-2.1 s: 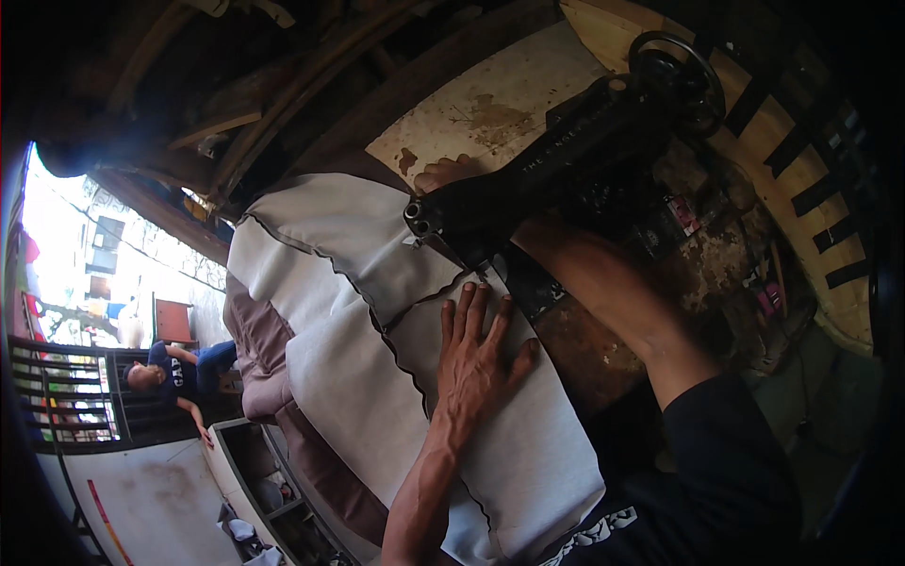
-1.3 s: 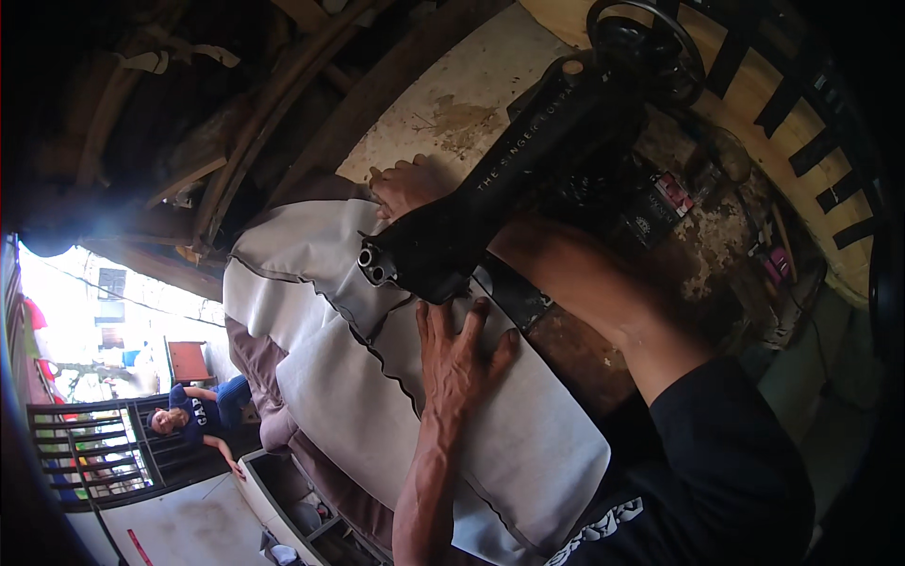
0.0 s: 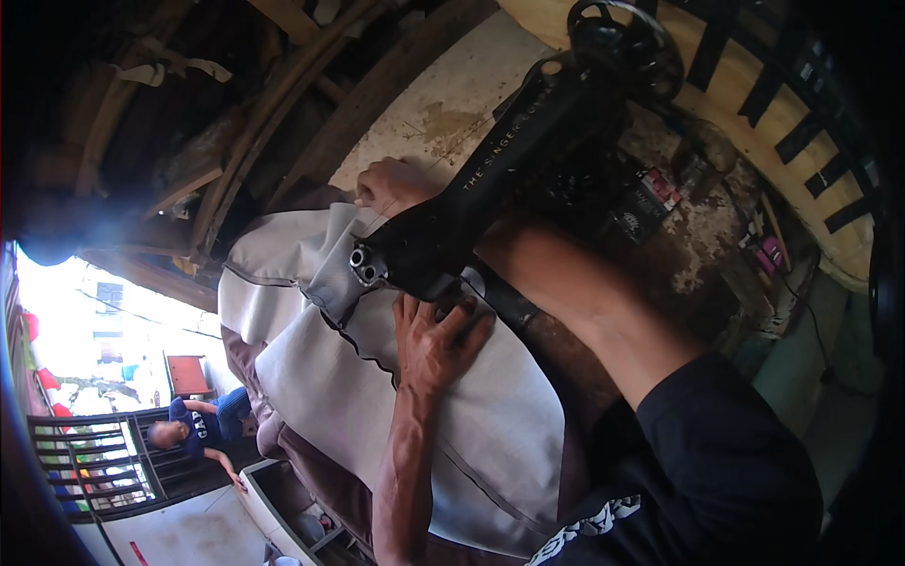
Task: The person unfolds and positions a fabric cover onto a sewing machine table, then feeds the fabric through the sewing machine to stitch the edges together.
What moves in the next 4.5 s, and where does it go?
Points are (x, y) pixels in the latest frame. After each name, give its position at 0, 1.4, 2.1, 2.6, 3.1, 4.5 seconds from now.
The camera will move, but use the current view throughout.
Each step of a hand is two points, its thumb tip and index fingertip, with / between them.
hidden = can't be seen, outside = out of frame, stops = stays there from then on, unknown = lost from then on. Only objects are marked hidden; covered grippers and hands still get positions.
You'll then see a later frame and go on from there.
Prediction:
grey and maroon fabric seat cover: (371, 375) (396, 422) (385, 408) (391, 407) (394, 434) (404, 417)
left hand: (486, 320)/(471, 306) (369, 532)/(358, 531) (388, 507)/(381, 503) (365, 508)/(362, 505) (290, 482)/(299, 490) (418, 453)/(390, 436)
right hand: (358, 205)/(367, 195) (591, 514)/(571, 498) (539, 475)/(532, 470) (554, 452)/(553, 453) (615, 483)/(644, 481) (575, 486)/(580, 482)

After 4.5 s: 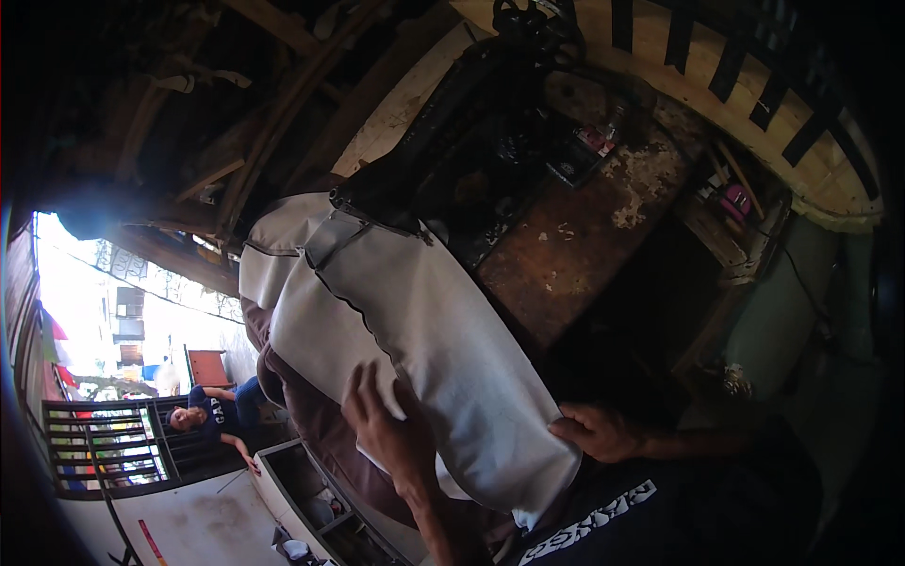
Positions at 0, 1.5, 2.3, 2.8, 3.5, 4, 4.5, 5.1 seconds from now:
grey and maroon fabric seat cover: (389, 354) (393, 360) (382, 357) (381, 350) (380, 342) (396, 337) (412, 327) (382, 333)
left hand: (397, 383)/(373, 365) (514, 339)/(473, 289) (532, 344)/(478, 289) unknown
right hand: (549, 430)/(556, 430) (562, 391)/(569, 390) (398, 205)/(407, 200) (388, 200)/(393, 192) (382, 199)/(381, 186) (390, 191)/(401, 181) (393, 177)/(406, 170) (375, 195)/(381, 180)

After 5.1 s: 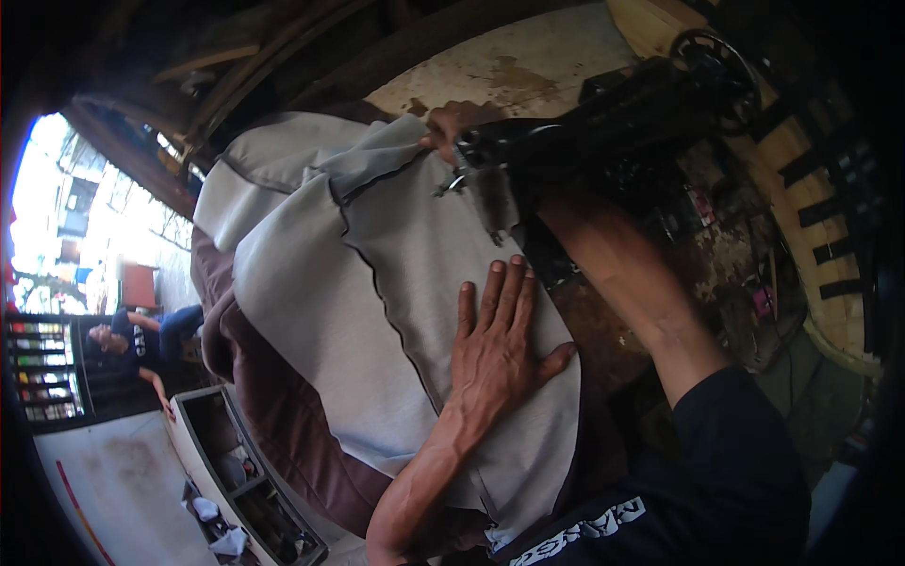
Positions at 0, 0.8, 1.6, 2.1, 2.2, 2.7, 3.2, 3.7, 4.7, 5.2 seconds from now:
grey and maroon fabric seat cover: (389, 323) (384, 306) (382, 300) (376, 293) (369, 289) (381, 304) (372, 337) (388, 324) (382, 335) (404, 388)
left hand: (567, 350)/(523, 269) (554, 341)/(515, 258) (551, 321)/(521, 276) (534, 312)/(523, 271) (530, 307)/(525, 256) (517, 279)/(508, 238) (281, 449)/(263, 446) (235, 391)/(231, 388) (267, 446)/(243, 453) (145, 306)/(155, 314)
right hand: (422, 146)/(433, 131) (408, 139)/(415, 125) (407, 127)/(417, 120) (396, 121)/(408, 117) (393, 121)/(405, 116) (482, 157)/(484, 147) (510, 457)/(522, 460) (561, 414)/(562, 391) (552, 472)/(536, 466) (679, 401)/(670, 373)

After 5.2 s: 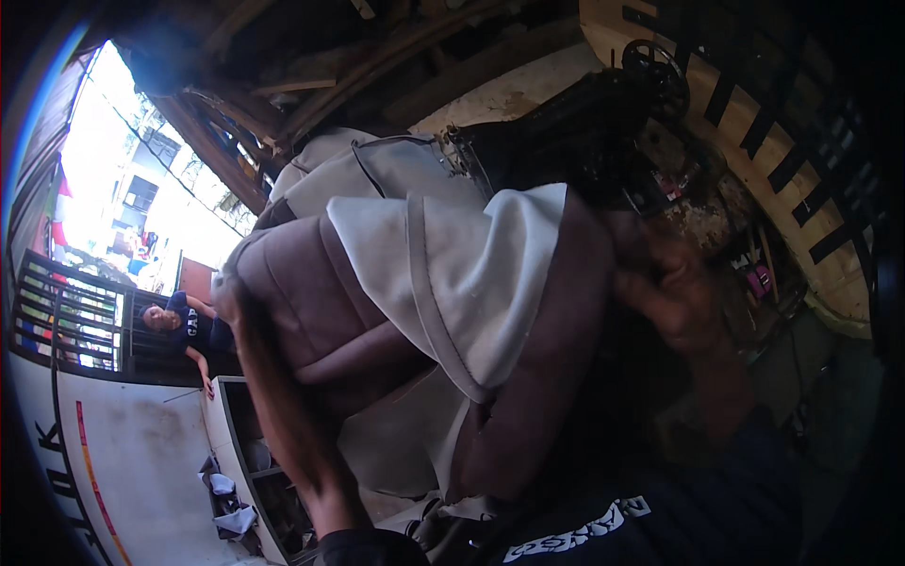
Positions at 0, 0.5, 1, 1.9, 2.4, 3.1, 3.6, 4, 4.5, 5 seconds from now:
grey and maroon fabric seat cover: (417, 304) (430, 294) (417, 310) (410, 296) (431, 290) (432, 286) (430, 285) (426, 289) (418, 278) (411, 272)
left hand: (227, 251)/(231, 264) (328, 313)/(290, 295) (390, 379)/(396, 364) (373, 334)/(355, 313) (510, 290)/(516, 261) (527, 302)/(530, 266) (522, 309)/(534, 283) (522, 310)/(537, 284) (527, 316)/(542, 287) (529, 319)/(546, 289)
right hand: (605, 282)/(590, 259) (589, 416)/(592, 394) (583, 440)/(586, 436) (577, 391)/(576, 374) (564, 379)/(591, 377) (587, 400)/(585, 410) (588, 394)/(579, 417) (586, 392)/(576, 413) (552, 246)/(563, 251) (486, 198)/(473, 173)

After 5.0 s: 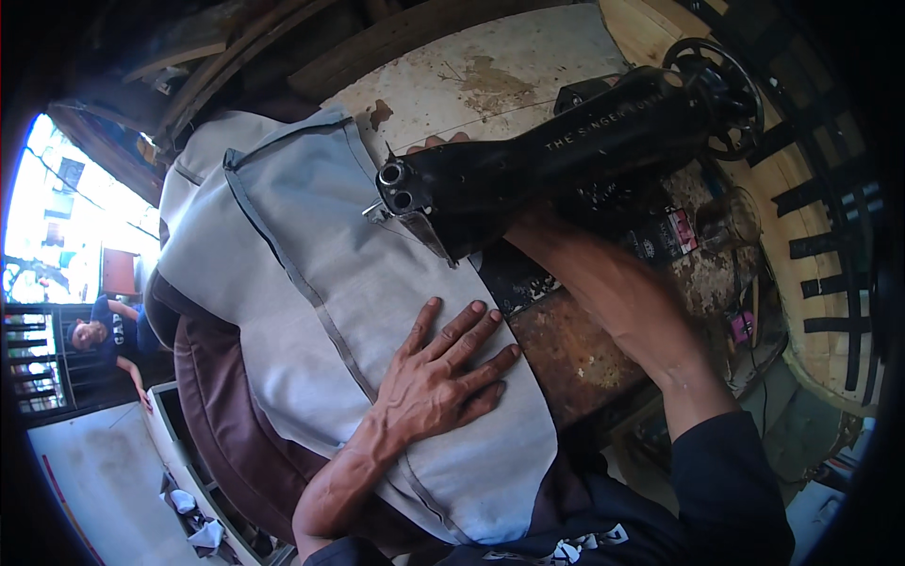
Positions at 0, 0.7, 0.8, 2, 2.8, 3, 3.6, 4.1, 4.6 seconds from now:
grey and maroon fabric seat cover: (332, 333) (329, 312) (327, 306) (318, 296) (323, 308) (334, 345) (345, 356) (340, 334) (319, 313)
left hand: (490, 387)/(513, 354) (481, 376)/(505, 342) (483, 368)/(502, 333) (458, 326)/(479, 294) (439, 315)/(465, 284) (392, 392)/(405, 355) (479, 360)/(490, 323) (479, 367)/(492, 327) (480, 376)/(500, 333)
right hand: (429, 205)/(413, 170) (396, 187)/(412, 169) (393, 185)/(409, 168) (378, 143)/(389, 133) (414, 162)/(421, 147) (498, 312)/(520, 291) (534, 419)/(540, 421) (544, 414)/(557, 425) (418, 194)/(420, 169)

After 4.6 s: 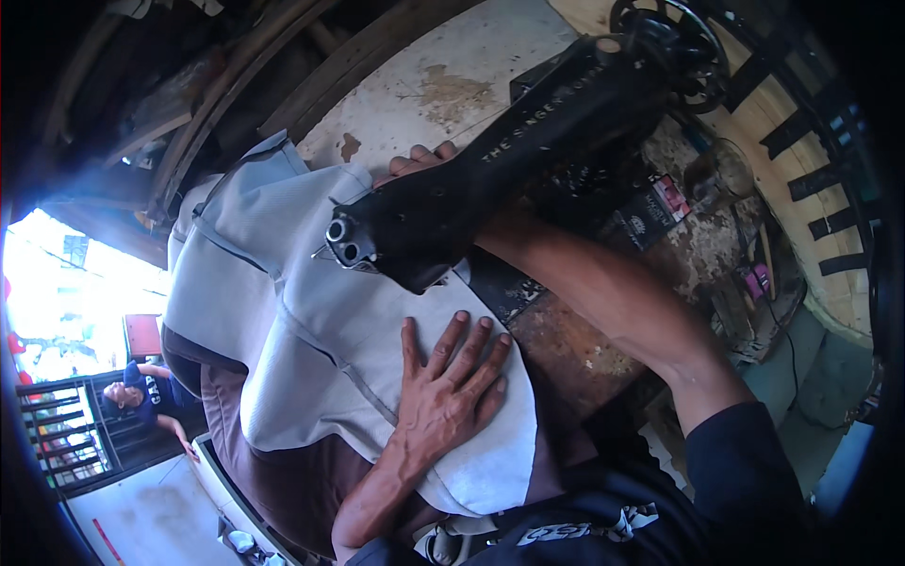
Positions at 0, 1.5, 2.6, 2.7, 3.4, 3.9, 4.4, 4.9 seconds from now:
grey and maroon fabric seat cover: (325, 354) (310, 320) (361, 398) (341, 383) (334, 366) (339, 366) (357, 402) (347, 398)
left hand: (492, 383)/(502, 339) (470, 361)/(474, 327) (386, 450)/(363, 421) (332, 489)/(298, 487) (163, 390)/(156, 393) (459, 472)/(433, 460) (566, 482)/(561, 467) (495, 412)/(493, 387)
right hand: (394, 221)/(391, 196) (351, 182)/(356, 158) (563, 423)/(572, 379) (559, 451)/(563, 410) (565, 493)/(560, 475) (560, 473)/(559, 456) (574, 466)/(570, 436) (552, 421)/(527, 407)

